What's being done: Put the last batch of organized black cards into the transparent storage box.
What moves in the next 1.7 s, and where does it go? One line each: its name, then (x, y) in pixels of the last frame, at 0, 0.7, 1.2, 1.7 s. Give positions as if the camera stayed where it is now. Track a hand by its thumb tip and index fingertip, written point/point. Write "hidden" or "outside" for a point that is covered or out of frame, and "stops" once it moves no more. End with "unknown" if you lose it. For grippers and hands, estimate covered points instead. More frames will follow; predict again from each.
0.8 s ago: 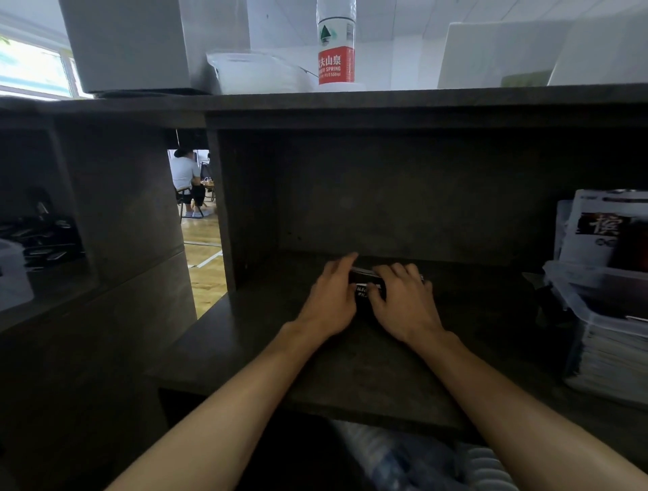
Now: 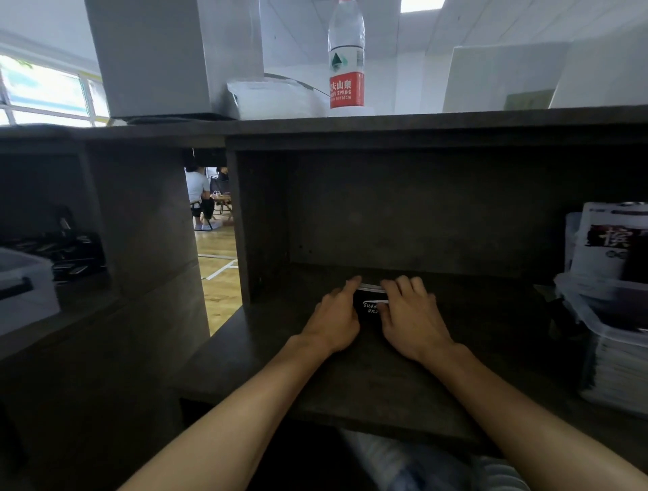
stack of black cards: (372, 302) (642, 274) outside (615, 314)
left hand: (354, 309)/(358, 269) (348, 318)/(347, 306) stops
right hand: (376, 303)/(380, 278) outside (642, 290)/(623, 302) (600, 301)/(602, 307)

